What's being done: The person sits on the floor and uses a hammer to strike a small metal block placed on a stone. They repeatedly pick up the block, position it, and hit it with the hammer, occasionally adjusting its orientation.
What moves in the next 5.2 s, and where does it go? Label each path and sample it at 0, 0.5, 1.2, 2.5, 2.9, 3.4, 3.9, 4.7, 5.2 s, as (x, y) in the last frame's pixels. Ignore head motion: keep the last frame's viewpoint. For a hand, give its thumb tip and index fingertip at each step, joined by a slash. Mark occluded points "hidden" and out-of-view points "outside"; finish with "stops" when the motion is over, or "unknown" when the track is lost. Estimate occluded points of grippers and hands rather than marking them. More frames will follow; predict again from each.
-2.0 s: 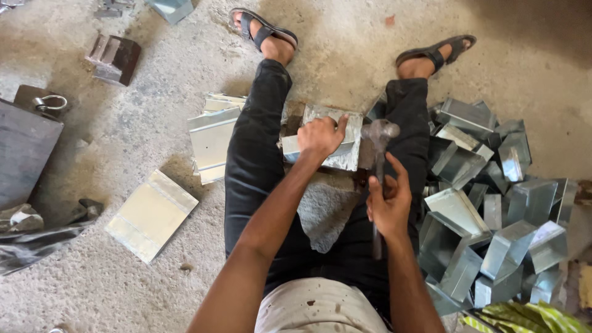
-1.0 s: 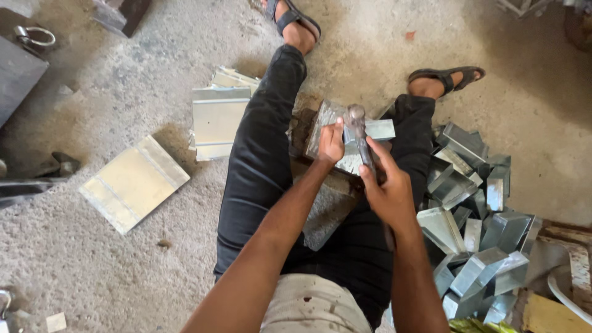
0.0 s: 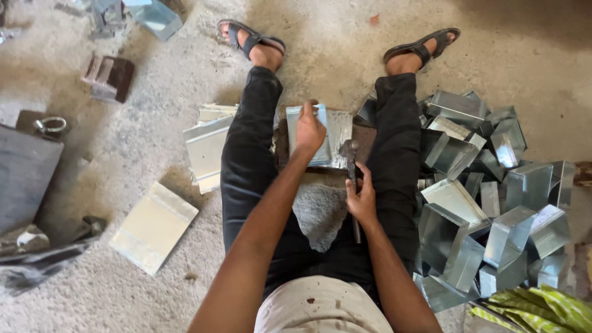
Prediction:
ball-peen hammer: (352, 168) (350, 171) (356, 163) (366, 141) (352, 178) (321, 141) (302, 138) (350, 164) (350, 172)
shiny sheet-metal box: (308, 135) (305, 152) (314, 158) (307, 144) (305, 138) (326, 124) (330, 125) (307, 147) (312, 147)
left hand: (316, 117)/(317, 99) (321, 141)/(321, 124) (319, 143)/(334, 134) (322, 132)/(324, 130) (318, 129)/(320, 123) (309, 139)/(301, 120) (311, 139)/(304, 126) (293, 141)/(284, 115) (295, 148)/(290, 124)
right hand: (347, 180)/(357, 163) (344, 182)/(355, 163) (355, 178)/(363, 160) (371, 152)/(381, 132) (348, 191)/(355, 174) (321, 172)/(328, 145) (305, 154)/(302, 130) (349, 179)/(359, 161) (345, 188)/(354, 166)

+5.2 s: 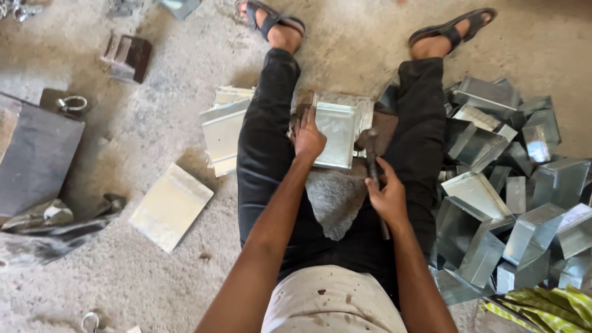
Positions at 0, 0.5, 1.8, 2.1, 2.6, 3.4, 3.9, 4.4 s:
ball-peen hammer: (372, 163) (396, 128) (360, 178) (289, 163) (296, 185) (387, 179) (379, 170) (406, 182)
shiny sheet-metal box: (333, 135) (325, 137) (343, 116) (331, 122) (315, 127) (347, 133) (336, 151) (225, 26)
left hand: (315, 135)/(311, 110) (301, 134)/(302, 105) (313, 106)/(319, 122) (316, 114)/(325, 125) (318, 115)/(325, 130) (323, 131)/(318, 124) (316, 160)/(305, 141) (251, 96)/(215, 79)
right hand: (366, 178)/(376, 157) (377, 161)/(392, 142) (356, 197)/(367, 176) (385, 208)/(408, 180) (355, 211)/(362, 188) (372, 197)/(384, 185) (369, 188)/(380, 177) (364, 196)/(380, 182)

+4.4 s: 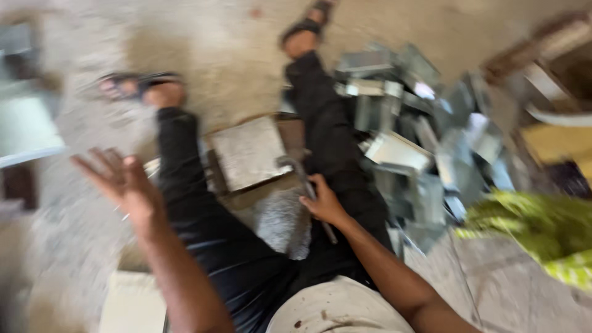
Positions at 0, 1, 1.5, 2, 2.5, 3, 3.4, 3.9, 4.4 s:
ball-peen hammer: (305, 183) (274, 186) (279, 178) (283, 173) (286, 168) (234, 175) (209, 181) (257, 168) (247, 153)
shiny sheet-metal box: (23, 128) outside stops
shiny sheet-metal box: (393, 192) (390, 156) (237, 167) (234, 170) (240, 161) (240, 166) (239, 171) (239, 168) (227, 155)
left hand: (132, 163)/(83, 163) (256, 214)/(271, 202) (349, 332)/(352, 310) (316, 186)/(318, 174) (230, 146)/(230, 126) (242, 154)/(246, 127) (235, 156)/(250, 133) (233, 150)/(249, 129) (239, 143)/(237, 139)
right hand: (300, 196)/(308, 177) (398, 143)/(410, 135) (247, 157)/(251, 140) (284, 152)/(291, 125) (294, 164)/(293, 163) (275, 157)/(270, 130) (270, 161)/(265, 138) (284, 162)/(282, 137) (286, 149)/(290, 117)

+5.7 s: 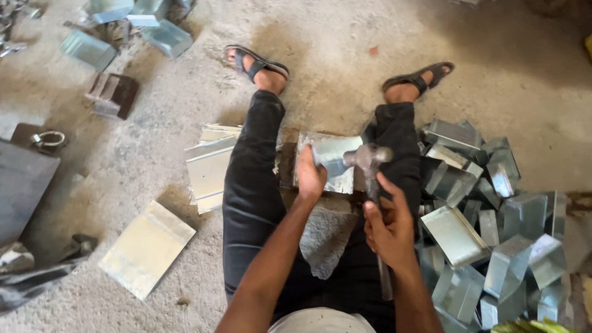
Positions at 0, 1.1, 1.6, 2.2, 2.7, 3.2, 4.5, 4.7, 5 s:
ball-peen hammer: (373, 185) (360, 150) (364, 193) (353, 194) (351, 192) (342, 180) (345, 183) (348, 184) (357, 197)
shiny sheet-metal box: (335, 154) (331, 152) (314, 173) (311, 159) (333, 155) (340, 149) (348, 146) (327, 137) (313, 157)
left hand: (317, 165)/(314, 150) (312, 165)/(308, 153) (295, 164)/(282, 144) (297, 156)/(282, 136) (359, 131)/(355, 131) (365, 129)/(359, 140) (350, 152)/(362, 136) (340, 132)/(338, 118) (290, 146)/(286, 128)
right hand: (369, 206)/(380, 177) (357, 161)/(366, 137) (358, 200)/(367, 182) (347, 201)/(358, 187) (348, 201)/(353, 188) (338, 178)/(342, 167) (344, 188)/(347, 176) (349, 196)/(353, 184) (351, 202)/(362, 191)

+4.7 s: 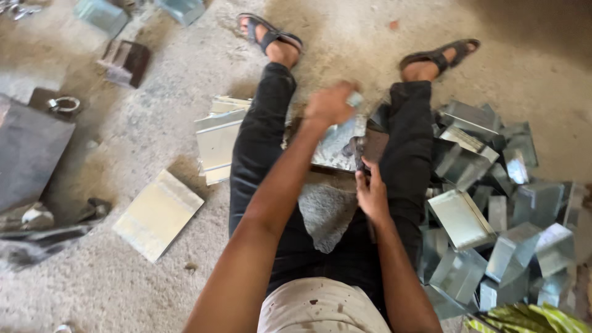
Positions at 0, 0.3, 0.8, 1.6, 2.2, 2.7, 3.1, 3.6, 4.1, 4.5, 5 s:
ball-peen hammer: (359, 162) (366, 175) (367, 182) (394, 164) (397, 187) (347, 176) (370, 186) (368, 178) (371, 177) (378, 160) (375, 178)
shiny sheet-metal box: (340, 111) (324, 132) (315, 144) (322, 149) (355, 144) (355, 139) (310, 134) (315, 140) (328, 153) (332, 163) (332, 161)
left hand: (354, 106)/(354, 92) (301, 120)/(298, 100) (337, 130)/(324, 141) (346, 126)/(333, 137) (324, 137)/(328, 149) (320, 136)/(325, 147) (340, 140)/(329, 143) (338, 157)/(348, 153) (327, 140)/(342, 130) (330, 149)/(351, 140) (335, 143)/(351, 136)
right hand: (358, 174)/(364, 162) (360, 180)/(372, 170) (360, 187)/(372, 175) (385, 175)/(398, 161) (388, 205)/(407, 185) (342, 191)/(351, 171) (367, 200)/(378, 182) (363, 185)/(373, 168) (365, 185)/(377, 169) (375, 172)/(386, 155) (370, 182)/(382, 168)

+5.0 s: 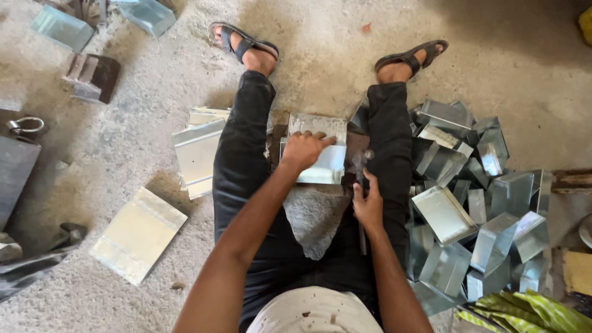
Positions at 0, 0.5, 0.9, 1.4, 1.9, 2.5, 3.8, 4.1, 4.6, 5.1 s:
ball-peen hammer: (360, 178) (396, 146) (371, 189) (349, 148) (322, 149) (361, 144) (347, 179) (329, 155) (332, 156) (337, 152)
shiny sheet-metal box: (316, 163) (317, 151) (314, 149) (337, 138) (339, 131) (326, 146) (324, 116) stops
left hand: (318, 145)/(333, 137) (329, 147)/(329, 145) (319, 146)/(323, 138) (317, 154)/(312, 136) (316, 151)/(313, 137) (309, 145)/(304, 124) (311, 131)/(328, 117) (313, 135)/(328, 118) (315, 133)/(330, 120) (318, 139)/(330, 122)
right hand: (356, 182)/(366, 167) (386, 163)/(402, 142) (366, 203)/(375, 181) (342, 170)/(355, 144) (322, 167)/(322, 139) (358, 162)/(366, 135) (344, 192)/(354, 173) (328, 161)/(333, 140) (327, 165)/(331, 144) (335, 164)/(341, 142)

